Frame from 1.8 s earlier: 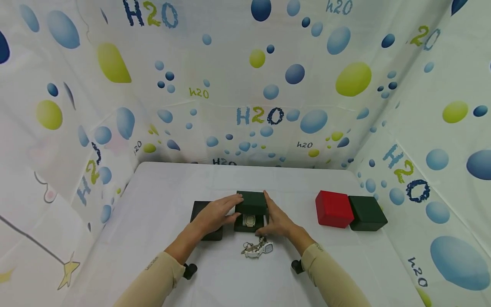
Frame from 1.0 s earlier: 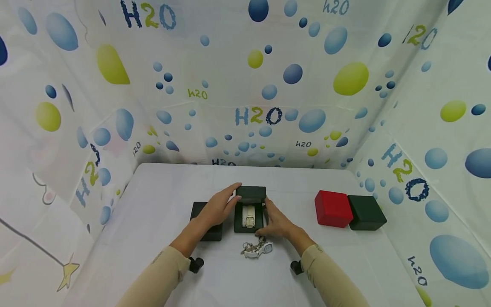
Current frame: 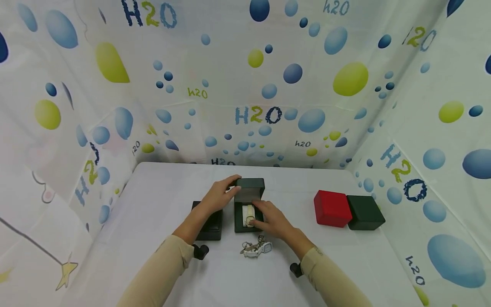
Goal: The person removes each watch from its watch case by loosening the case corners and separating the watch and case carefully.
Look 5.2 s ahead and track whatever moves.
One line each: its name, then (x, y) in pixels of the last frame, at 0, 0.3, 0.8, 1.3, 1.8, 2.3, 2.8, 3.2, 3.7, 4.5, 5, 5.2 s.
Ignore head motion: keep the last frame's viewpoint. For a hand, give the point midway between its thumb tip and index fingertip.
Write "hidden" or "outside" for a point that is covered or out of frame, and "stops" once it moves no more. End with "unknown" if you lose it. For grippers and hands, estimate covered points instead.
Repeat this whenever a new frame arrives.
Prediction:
gold wristwatch: (250, 220) (250, 220) (250, 219) (250, 220) (251, 219) (250, 217) (250, 213) (249, 214) (248, 214) (248, 210) stops
left hand: (235, 182) (235, 180) (232, 187) (241, 210) (245, 216) stops

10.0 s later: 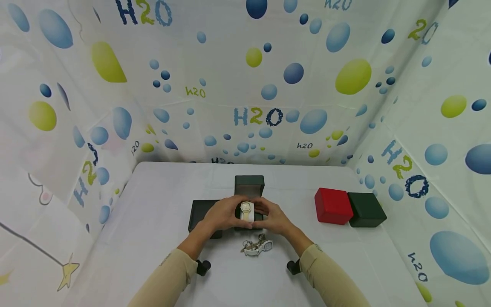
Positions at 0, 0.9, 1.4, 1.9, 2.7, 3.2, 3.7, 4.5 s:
left hand: (246, 213) (246, 208) (244, 208) (243, 204) (239, 197) (239, 201) (240, 201) (240, 206)

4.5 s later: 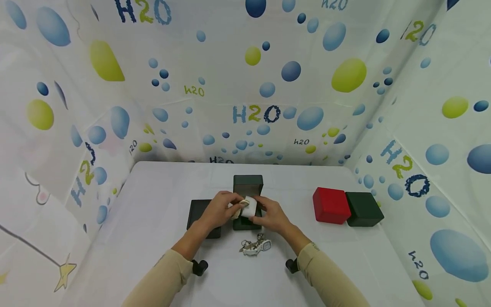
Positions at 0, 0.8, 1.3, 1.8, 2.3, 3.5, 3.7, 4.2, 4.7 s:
gold wristwatch: (242, 205) (252, 230) (250, 233) (248, 235) stops
left hand: (239, 206) (246, 232) (246, 239) (247, 239) (246, 223) (239, 210) stops

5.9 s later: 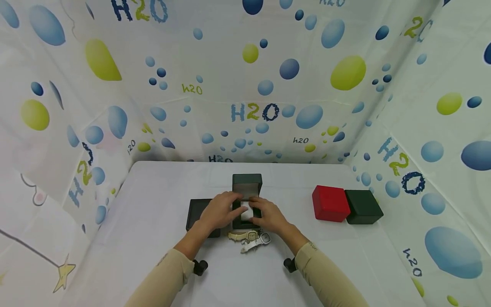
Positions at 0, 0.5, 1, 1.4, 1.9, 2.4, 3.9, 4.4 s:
left hand: (239, 203) (229, 194) (228, 180) (230, 177) (232, 182) (232, 184) (232, 189) (232, 190)
right hand: (243, 210) (243, 209) (242, 210) (242, 214) (243, 213) (252, 186) (251, 190) (250, 191)

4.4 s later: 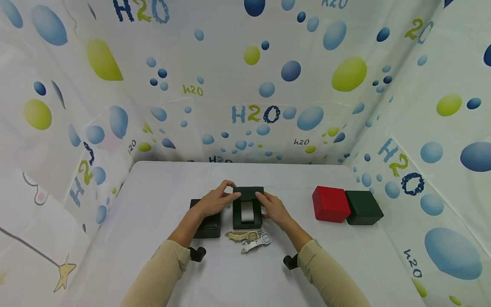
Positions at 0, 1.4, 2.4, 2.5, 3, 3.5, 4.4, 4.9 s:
left hand: (232, 191) (232, 194) (231, 197) (232, 197) (232, 199) (232, 200) (232, 208) (230, 206)
right hand: (250, 192) (250, 191) (250, 194) (250, 194) (250, 196) (250, 197) (249, 207) (237, 204)

